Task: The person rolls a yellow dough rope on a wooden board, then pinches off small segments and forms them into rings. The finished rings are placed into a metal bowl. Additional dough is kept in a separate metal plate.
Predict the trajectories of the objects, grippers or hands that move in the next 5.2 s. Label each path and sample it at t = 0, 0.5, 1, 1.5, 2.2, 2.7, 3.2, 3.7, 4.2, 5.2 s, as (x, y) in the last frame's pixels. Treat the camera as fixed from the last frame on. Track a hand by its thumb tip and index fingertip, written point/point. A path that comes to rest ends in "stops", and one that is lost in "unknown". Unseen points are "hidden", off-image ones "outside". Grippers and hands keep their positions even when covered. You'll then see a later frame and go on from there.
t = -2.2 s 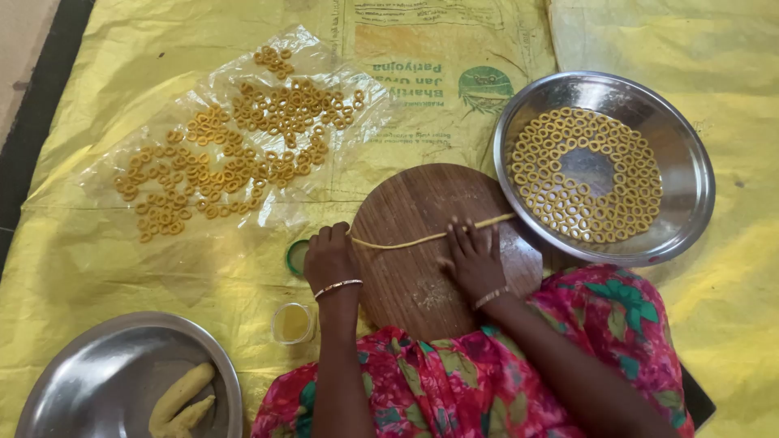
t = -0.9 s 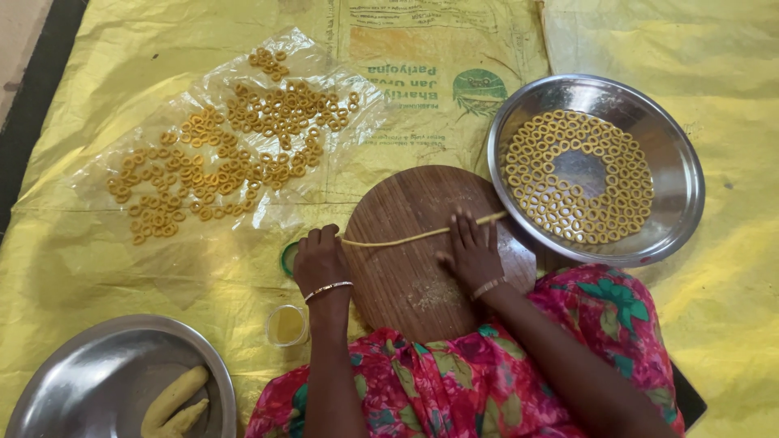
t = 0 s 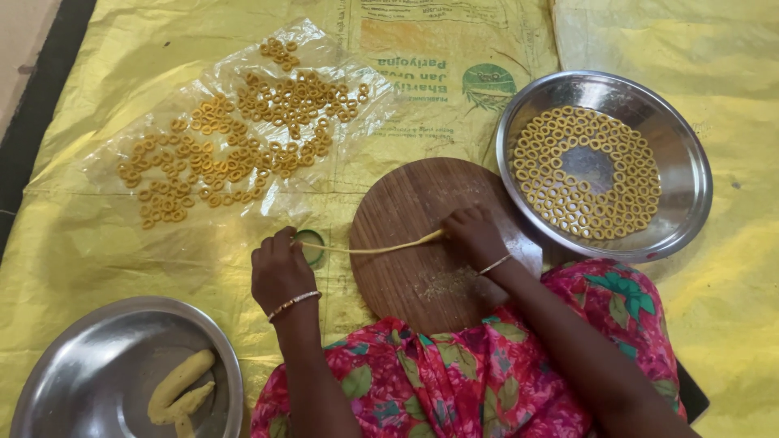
left hand: (297, 244)/(294, 232) (305, 240)/(302, 227) (312, 236)/(308, 222) (314, 235)/(311, 223) stops
right hand: (449, 237)/(446, 228) (410, 265)/(409, 228) (405, 268)/(404, 232) (409, 258)/(409, 223) (415, 270)/(420, 234) (417, 270)/(425, 233) (422, 274)/(430, 236) (426, 275)/(437, 236) (431, 278)/(442, 238) (437, 267)/(448, 229)

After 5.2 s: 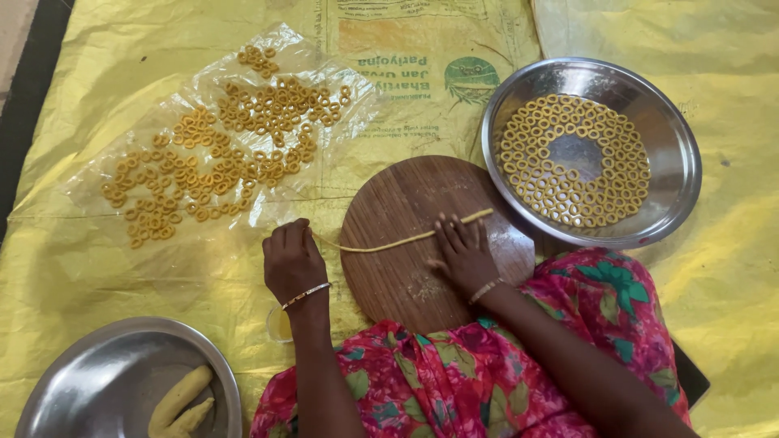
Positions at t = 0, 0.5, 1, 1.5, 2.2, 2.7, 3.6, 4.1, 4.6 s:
yellow dough rope: (392, 245) (392, 238) (392, 240) (392, 238) (394, 233) (394, 235) (366, 241) stops
left hand: (307, 230)/(304, 222) (305, 230)/(303, 223) (304, 227)/(301, 220) (306, 228)/(303, 220) (302, 228)/(299, 220) (301, 228)/(294, 215) (268, 243)/(258, 229) stops
right hand: (431, 260)/(440, 222) (416, 247)/(417, 211) (422, 255)/(431, 217) (426, 250)/(434, 213) (430, 242)/(445, 204) (432, 236)/(449, 197) (462, 224)/(459, 216) (450, 237)/(445, 219) (415, 267)/(423, 228)

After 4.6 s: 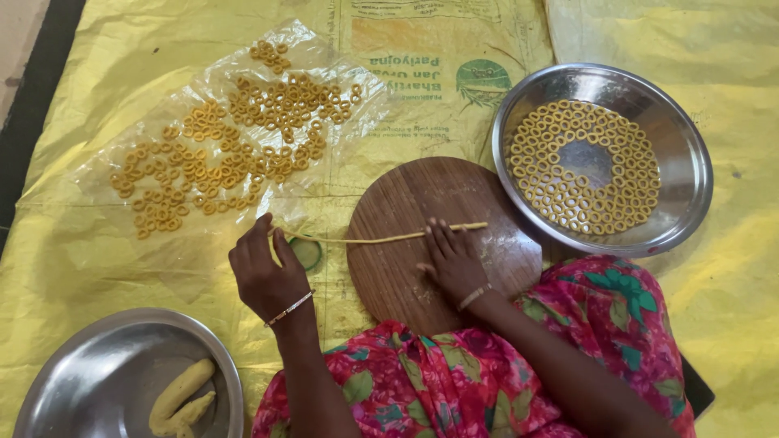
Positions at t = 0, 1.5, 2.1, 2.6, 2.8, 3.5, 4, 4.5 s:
yellow dough rope: (370, 241) (369, 247) (371, 250) (374, 241) (375, 247) (379, 249) stops
left hand: (278, 233)/(267, 216) (292, 230)/(285, 218) (295, 227)/(290, 216) (296, 228)/(292, 218) (294, 227)/(291, 216) (294, 229)/(292, 216) (296, 229)/(294, 216) (299, 233)/(298, 222)
right hand: (420, 265)/(429, 227) (419, 269)/(434, 229) (433, 276)/(441, 236) (425, 238)/(435, 202) (431, 268)/(445, 228) (435, 261)/(448, 222) (441, 265)/(453, 225) (447, 242)/(451, 210)

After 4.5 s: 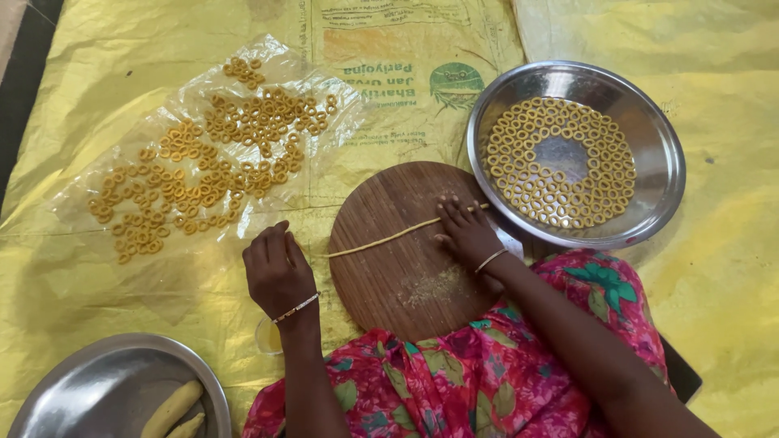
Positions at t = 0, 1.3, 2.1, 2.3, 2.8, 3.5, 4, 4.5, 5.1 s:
yellow dough rope: (372, 243) (372, 242) (370, 247) (371, 245) (424, 215) (401, 233) (412, 218) (404, 222) (404, 226)
left hand: (288, 235)/(285, 225) (286, 236)/(281, 225) (289, 230)/(280, 215) (283, 231)/(274, 215) (393, 239)/(377, 215) (387, 270)/(406, 273) (406, 234)/(404, 228) (403, 247)/(402, 248) (409, 242)/(412, 240)
right hand: (439, 237)/(441, 205) (455, 230)/(453, 201) (463, 208)/(445, 176) (465, 201)/(454, 169) (404, 256)/(399, 230) (426, 266)/(428, 251) (441, 244)/(428, 236) (435, 253)/(430, 245) (430, 248)/(427, 240)

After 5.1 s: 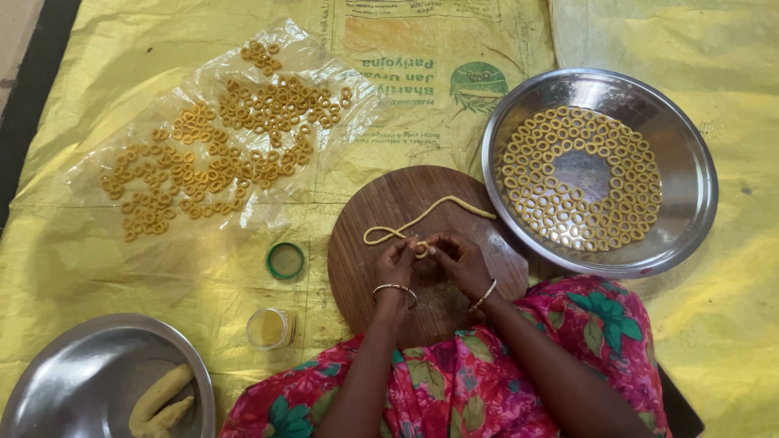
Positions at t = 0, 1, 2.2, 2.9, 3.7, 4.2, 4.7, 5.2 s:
small yellow dough ring: (421, 249) (422, 254) (420, 248) (416, 252) (408, 272) (408, 276) stops
left hand: (412, 243)/(415, 240) (420, 253)/(413, 242) (411, 244)/(413, 242) (410, 246)/(411, 243) (402, 264)/(398, 264) (388, 246)/(396, 248) (399, 239)/(403, 235) (406, 242)/(409, 242)
right hand: (432, 251)/(430, 242) (431, 253)/(423, 240) (427, 249)/(424, 241) (428, 250)/(424, 239) (429, 241)/(428, 233) (414, 270)/(415, 261) (426, 250)/(420, 240) (423, 250)/(421, 244)

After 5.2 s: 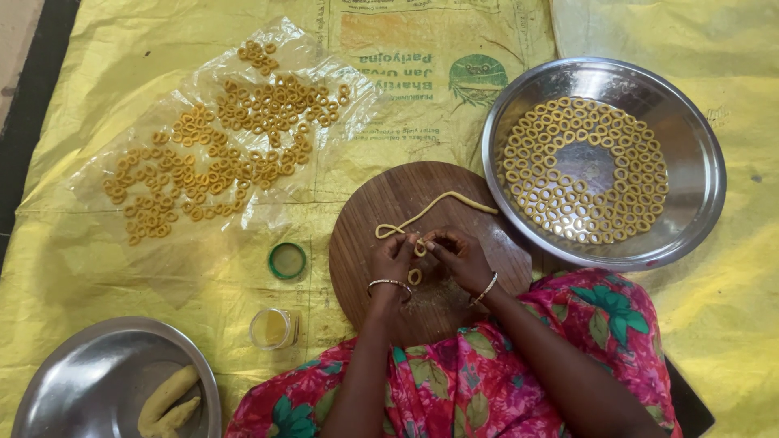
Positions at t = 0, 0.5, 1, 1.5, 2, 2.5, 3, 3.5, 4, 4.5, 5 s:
small yellow dough ring: (420, 248) (427, 251) (425, 250) (422, 248) (417, 246) (421, 246) (423, 248) (422, 249) (383, 267) hidden hidden
left hand: (413, 238)/(416, 238) (425, 245)/(425, 240) (427, 251)/(419, 246) (414, 247)/(409, 240) (410, 238)/(410, 234) (416, 241)/(417, 236) (420, 245)/(416, 237) (414, 246)/(413, 236) (379, 260)/(376, 256) (385, 242)/(393, 242) (403, 237)/(397, 224)
right hand: (430, 245)/(428, 239) (438, 241)/(431, 236) (429, 256)/(426, 239) (427, 252)/(426, 240) (433, 243)/(426, 236) (430, 243)/(428, 238) (432, 246)/(431, 241) (432, 245)/(428, 240) (435, 236)/(432, 228) (417, 273)/(415, 260) (434, 244)/(429, 235)

